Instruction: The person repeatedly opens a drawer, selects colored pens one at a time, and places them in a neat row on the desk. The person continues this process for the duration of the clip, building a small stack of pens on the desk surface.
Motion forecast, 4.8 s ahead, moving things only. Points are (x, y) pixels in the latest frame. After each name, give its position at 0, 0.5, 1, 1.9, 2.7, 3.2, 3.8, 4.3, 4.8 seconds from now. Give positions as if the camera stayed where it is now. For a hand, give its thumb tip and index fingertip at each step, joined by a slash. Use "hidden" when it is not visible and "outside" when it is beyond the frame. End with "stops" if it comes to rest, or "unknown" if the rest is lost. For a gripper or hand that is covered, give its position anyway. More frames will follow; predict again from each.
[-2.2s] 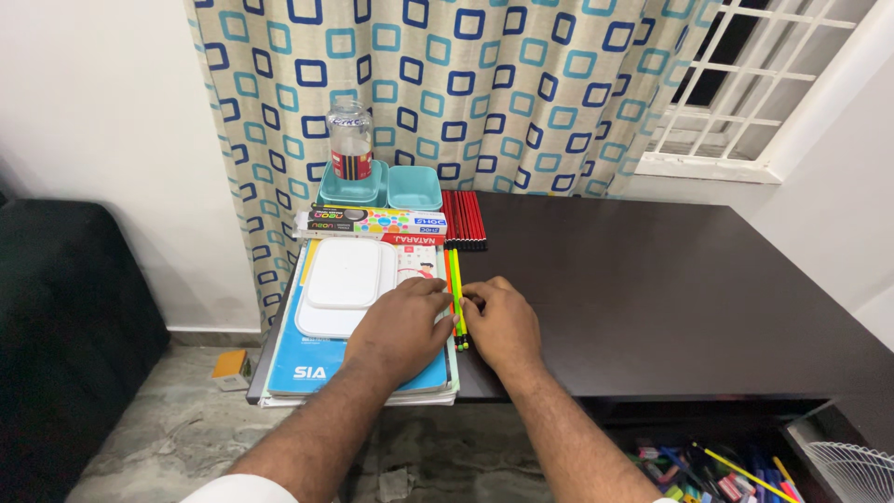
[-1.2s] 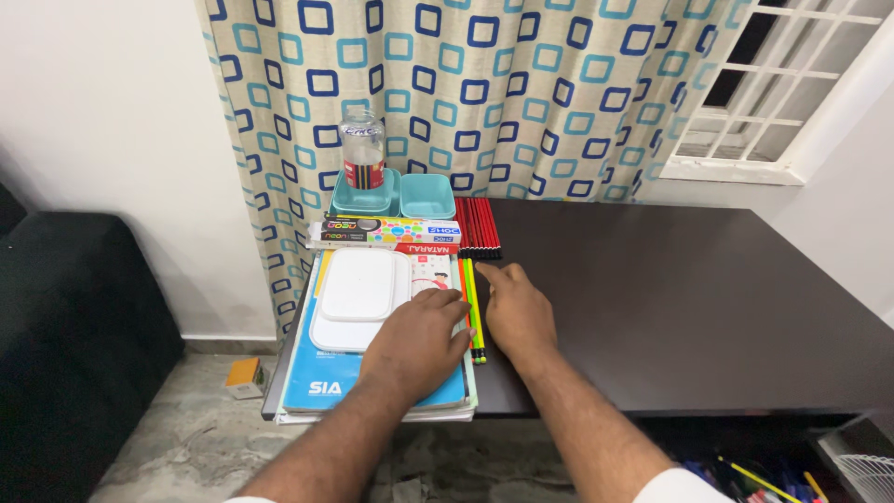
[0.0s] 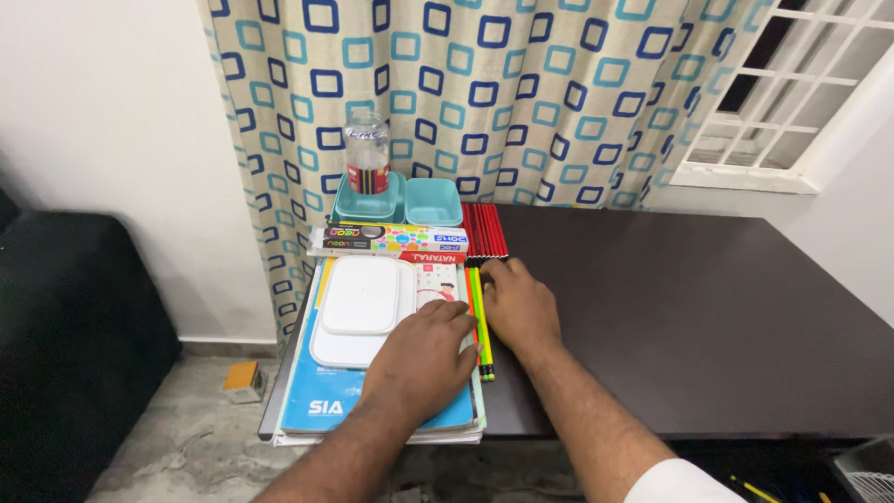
pink pencil: hidden hidden outside outside outside outside outside outside (573, 399)
right hand: (491, 284)/(485, 268) (508, 333)/(504, 312) (667, 469)/(649, 448) outside outside outside outside outside/(710, 486) (549, 378)/(553, 349)

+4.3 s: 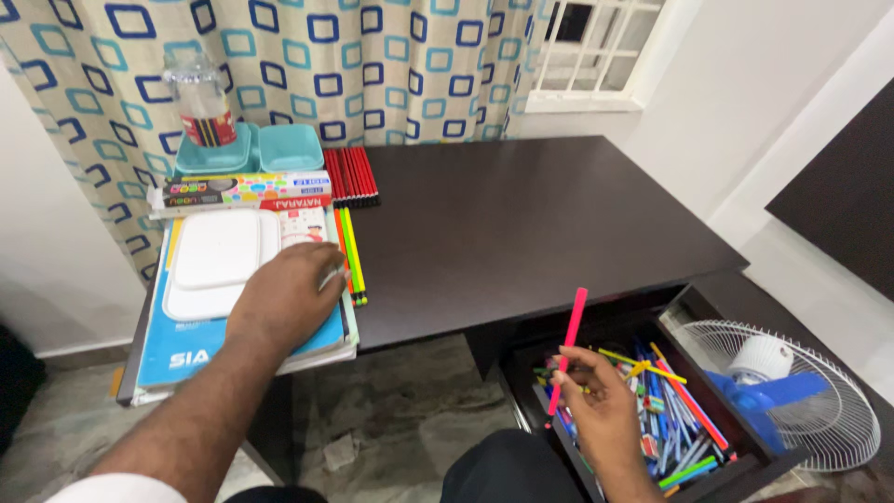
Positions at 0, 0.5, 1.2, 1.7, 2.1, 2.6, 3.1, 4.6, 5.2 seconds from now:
pink pencil: (566, 354) (427, 292) (369, 256) stops
left hand: (341, 278)/(339, 257) (339, 281)/(337, 256) (346, 283)/(340, 259) (344, 283)/(339, 260) (344, 284)/(339, 260) (345, 285)/(339, 261) (350, 289)/(343, 259) (357, 289)/(348, 260) (357, 289)/(349, 256)
right hand: (557, 375)/(563, 347) (420, 290)/(424, 266) (366, 249)/(372, 238) (368, 253)/(371, 242) (363, 254)/(367, 243) (363, 255)/(368, 243) (366, 258)/(369, 247) (491, 383)/(483, 370) (655, 394)/(660, 383)

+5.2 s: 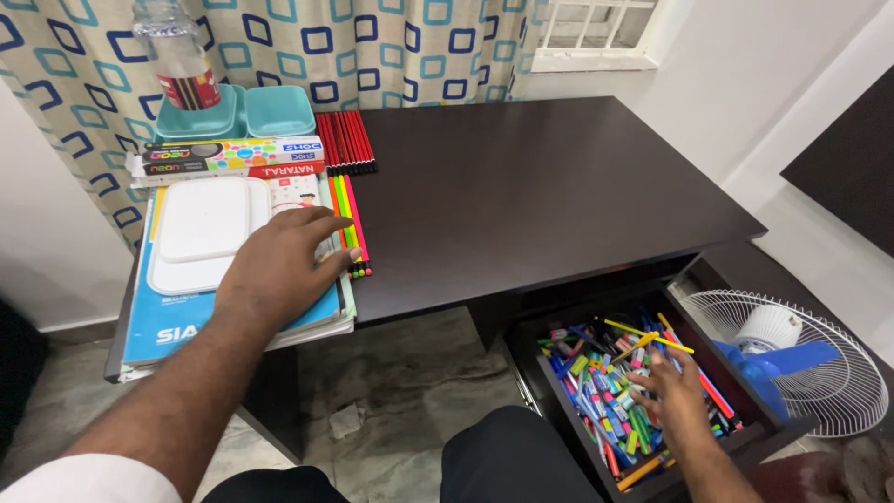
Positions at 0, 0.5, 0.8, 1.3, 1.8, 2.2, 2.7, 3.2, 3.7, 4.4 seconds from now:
yellow pencil: (647, 335) (647, 335) (661, 333) (661, 353) (642, 333) (606, 296) (448, 205) (351, 211) (350, 211) (352, 222)
right hand: (657, 361)/(662, 350) (611, 345)/(610, 339) (597, 340)/(596, 333) (611, 348)/(609, 332) (619, 324)/(608, 307) (625, 269)/(619, 239) (442, 246)/(445, 234) (369, 241)/(378, 224) (368, 243)/(374, 226) (367, 242)/(369, 223)

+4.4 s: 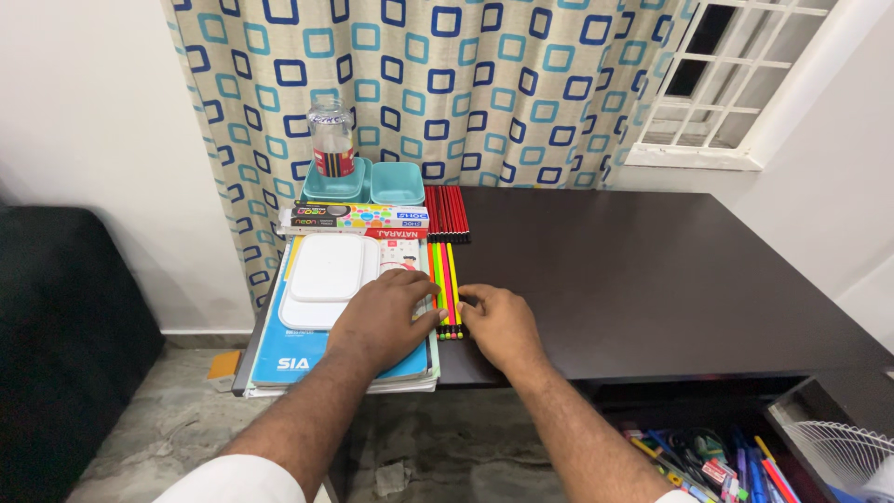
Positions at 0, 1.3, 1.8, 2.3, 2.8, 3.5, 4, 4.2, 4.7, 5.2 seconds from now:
right hand: (461, 305)/(463, 288) (461, 304)/(464, 287) (485, 313)/(484, 306) (547, 433)/(542, 398) outside outside/(689, 501) outside outside outside outside

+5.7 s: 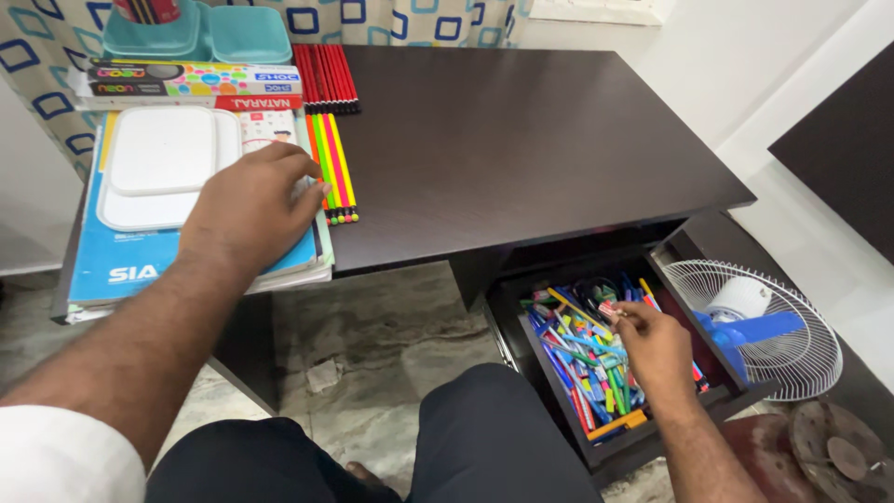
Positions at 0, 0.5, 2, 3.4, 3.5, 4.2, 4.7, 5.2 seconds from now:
green pencil: hidden (573, 273) (347, 157) (338, 168) stops
left hand: (322, 189)/(314, 173) (316, 187)/(309, 171) (312, 191)/(302, 173) stops
right hand: (618, 317)/(618, 305) (615, 245)/(601, 237) (352, 185)/(368, 171) (355, 184)/(351, 173) (355, 185)/(351, 174) (345, 191)/(348, 173) (348, 186)/(350, 168) (407, 207)/(398, 174)

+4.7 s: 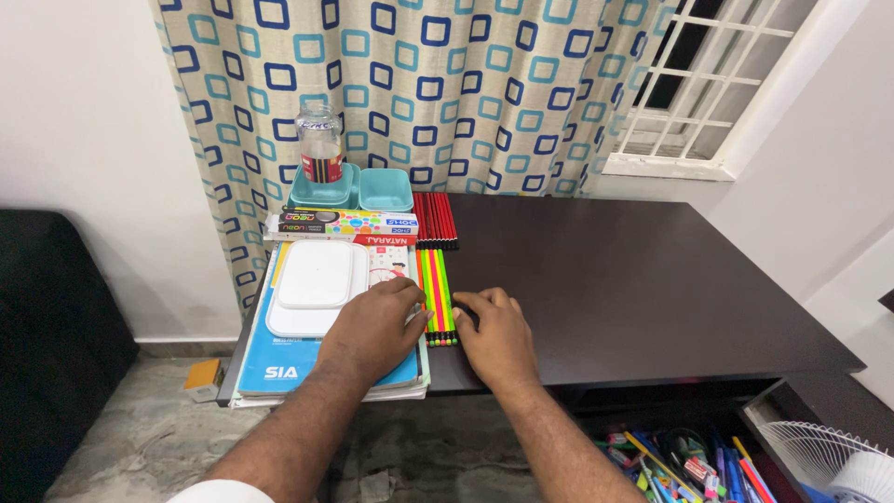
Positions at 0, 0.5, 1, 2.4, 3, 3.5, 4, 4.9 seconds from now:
light blue pencil: hidden hidden hidden outside outside (667, 399) (517, 330) (465, 299)
left hand: (426, 316)/(420, 299) (426, 315)/(419, 299) (441, 320)/(426, 303) (447, 337)/(429, 295) (443, 335)/(425, 299) stops
right hand: (456, 312)/(457, 296) (504, 336)/(499, 307) (630, 466)/(630, 420) outside outside (669, 455)/(672, 438) (513, 345)/(511, 328) (457, 314)/(459, 294)

